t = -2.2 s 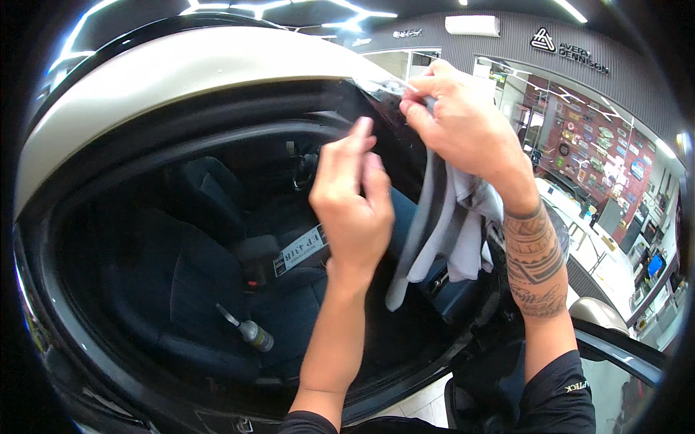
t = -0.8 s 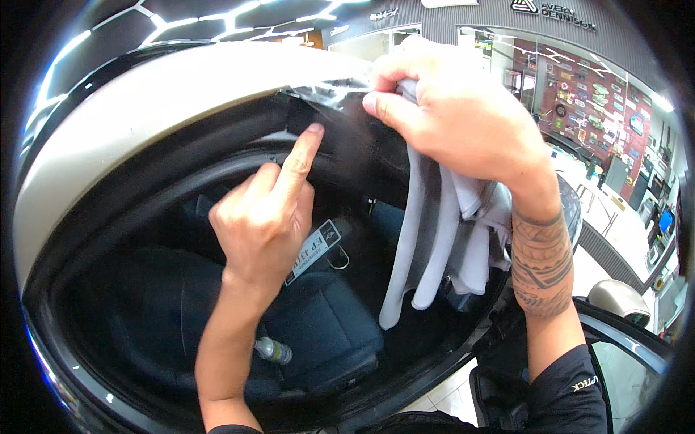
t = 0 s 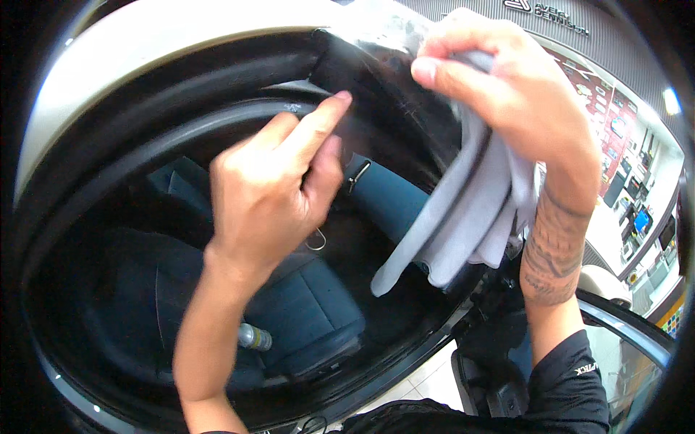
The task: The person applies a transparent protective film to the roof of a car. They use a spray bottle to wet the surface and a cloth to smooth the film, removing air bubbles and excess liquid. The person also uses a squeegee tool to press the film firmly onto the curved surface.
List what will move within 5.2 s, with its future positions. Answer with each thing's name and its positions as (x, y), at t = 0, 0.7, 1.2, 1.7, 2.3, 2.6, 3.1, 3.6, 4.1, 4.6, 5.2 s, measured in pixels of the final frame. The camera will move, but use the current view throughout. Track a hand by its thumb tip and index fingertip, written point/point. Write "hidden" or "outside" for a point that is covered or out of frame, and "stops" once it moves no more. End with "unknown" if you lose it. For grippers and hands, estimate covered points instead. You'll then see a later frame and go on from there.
grey microfiber cloth: (472, 190) (413, 417) (485, 334) (538, 191) (509, 245) (489, 198) (531, 229) (473, 229) (463, 235) (427, 222) (424, 228)
transparent protective film: (404, 81) (403, 155) (440, 185) (420, 163) (415, 155) (384, 142) (404, 156) (390, 145) (394, 147) (390, 138) (376, 122)
left hand: (323, 147)/(346, 83) (388, 144)/(385, 133) (452, 161)/(436, 160) (448, 164)/(434, 163) (443, 163)/(435, 163) (439, 168)/(432, 167) (442, 166)/(439, 168) (445, 171)/(444, 170) (417, 159)/(407, 153) (379, 110)/(379, 110) (325, 69)/(331, 70)
right hand: (423, 74)/(423, 67) (415, 410)/(405, 404) (501, 310)/(489, 296) (532, 136)/(519, 108) (515, 210)/(503, 201) (493, 146)/(464, 135) (523, 162)/(511, 135) (473, 183)/(483, 157) (473, 197)/(480, 179) (445, 157)/(460, 132) (437, 133)/(453, 102)

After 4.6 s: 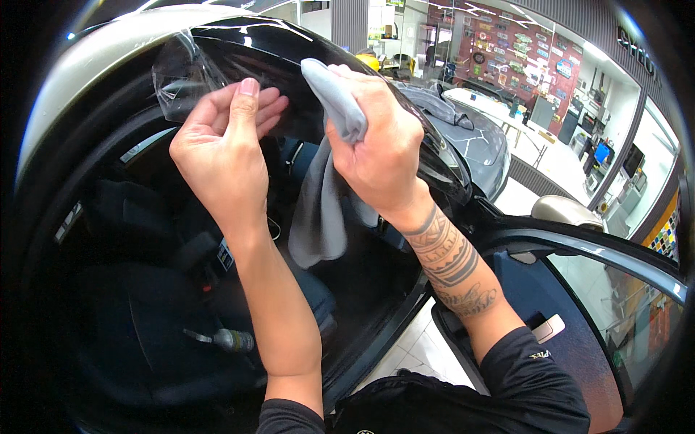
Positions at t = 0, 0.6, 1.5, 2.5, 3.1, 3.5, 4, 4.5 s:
grey microfiber cloth: (326, 174) (319, 179) (272, 161) (249, 219) (281, 107) (364, 185) (274, 147) (317, 160)
transparent protective film: (277, 103) (253, 92) (209, 78) (156, 109) (193, 79) (193, 79) (209, 83) (331, 112)
left hand: (252, 79)/(258, 80) (193, 62)/(202, 60) (169, 45)/(171, 53) (124, 71)/(129, 74) (114, 119)/(116, 101) (104, 169)/(104, 147) (161, 150)/(159, 126) (149, 106)/(152, 84)
right hand: (332, 104)/(334, 74) (310, 81)/(319, 48) (241, 77)/(265, 43) (177, 81)/(192, 50) (229, 9)/(188, 14) (369, 99)/(318, 72) (261, 77)/(280, 47) (181, 104)/(205, 75)

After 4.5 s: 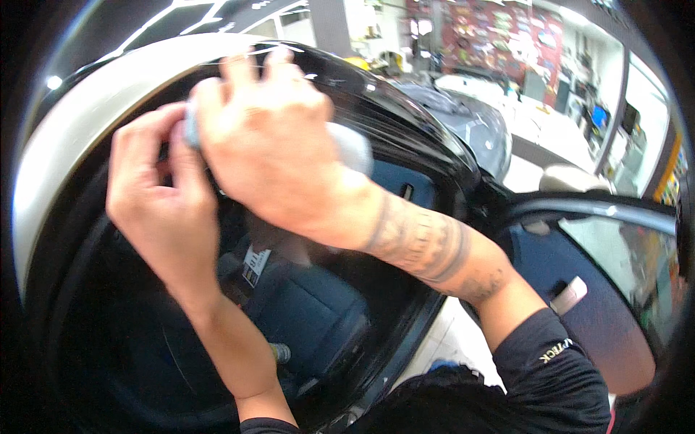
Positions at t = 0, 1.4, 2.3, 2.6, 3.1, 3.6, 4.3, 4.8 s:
grey microfiber cloth: (342, 157) (385, 147) (388, 131) (400, 128) (396, 126) (409, 145) (411, 146) (366, 129)
transparent protective film: (347, 114) (397, 129) (403, 134) (406, 127) (406, 124) (414, 128) (415, 136) (411, 129)
left hand: (180, 124)/(181, 104) (414, 90)/(412, 59) (424, 88)/(408, 69) (428, 89)/(412, 69) (418, 79)/(400, 58) (423, 103)/(425, 70) (443, 110)/(439, 84) (408, 75)/(396, 57)
right hand: (210, 121)/(227, 93) (417, 142)/(403, 140) (413, 139)/(404, 135) (420, 139)/(414, 131) (421, 132)/(413, 128) (417, 134)/(408, 130) (406, 135)/(398, 127) (413, 135)/(403, 128)

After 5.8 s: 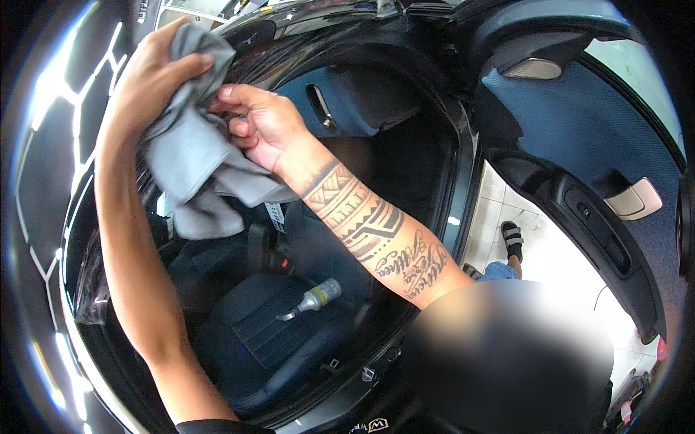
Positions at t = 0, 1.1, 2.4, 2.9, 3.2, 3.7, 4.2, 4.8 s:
grey microfiber cloth: (201, 141) (265, 106) (292, 76) (329, 66) (340, 64) (347, 61) (449, 140) (422, 41)
transparent protective film: (248, 71) (289, 42) (312, 25) (333, 9) (222, 109) (222, 109) (222, 109) (262, 110)
left hand: (205, 54)/(193, 24) (274, 25)/outside (274, 2)/outside outside outside (336, 8)/outside (464, 172)/(449, 134) (387, 55)/(363, 56)
right hand: (226, 92)/(222, 95) (281, 62)/(280, 59) (341, 45)/(333, 48) (358, 36)/(347, 38) (390, 59)/(376, 61) (420, 159)/(406, 160) (441, 135)/(433, 115) (403, 12)/(395, 1)

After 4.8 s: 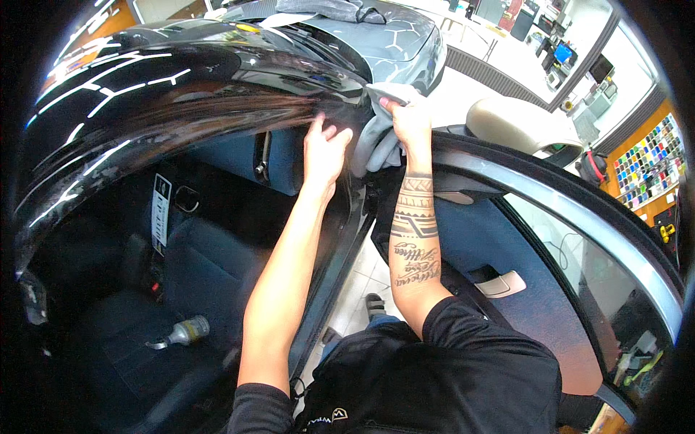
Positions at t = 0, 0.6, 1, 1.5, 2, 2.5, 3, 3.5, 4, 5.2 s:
grey microfiber cloth: (379, 130) (372, 131) (372, 126) (374, 129) (362, 125) (369, 146) (355, 131) (345, 136) (340, 132) (331, 146)
left hand: (346, 129)/(320, 116) (346, 116)/(341, 117) (347, 116)/(344, 118) (347, 115)/(344, 116) (343, 113)/(340, 114) (332, 146)/(321, 134) (286, 268)/(278, 256) (279, 279)/(271, 271) (271, 310)/(262, 304) (263, 314)/(257, 305)
right hand: (381, 100)/(382, 88) (370, 109)/(361, 96) (373, 111)/(365, 99) (374, 113)/(367, 99) (366, 114)/(358, 102) (372, 126)/(373, 108) (356, 110)/(351, 98) (353, 119)/(352, 103) (343, 114)/(337, 97) (334, 107)/(334, 90)

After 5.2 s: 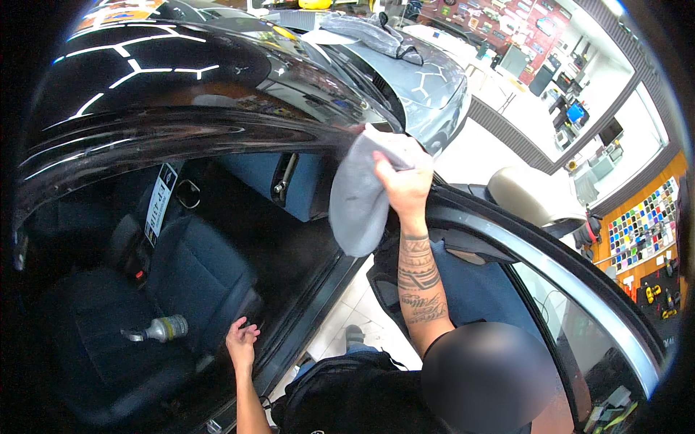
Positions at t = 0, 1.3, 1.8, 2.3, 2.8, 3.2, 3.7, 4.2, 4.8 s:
grey microfiber cloth: (362, 190) (300, 192) (330, 202) (200, 229) (224, 176) (77, 250) (89, 271) hidden (56, 356)
left hand: (250, 330)/(245, 320) (247, 341)/(244, 328) (251, 338)/(249, 324) (240, 334)/(238, 323) (239, 330)/(237, 319) (229, 321)/(229, 312) (222, 318)/(222, 309) (220, 319)/(220, 311) (215, 322)/(216, 312)
right hand: (372, 152)/(376, 135) (301, 133)/(299, 110) (334, 126)/(338, 108) (210, 130)/(208, 103) (217, 100)/(227, 72) unknown

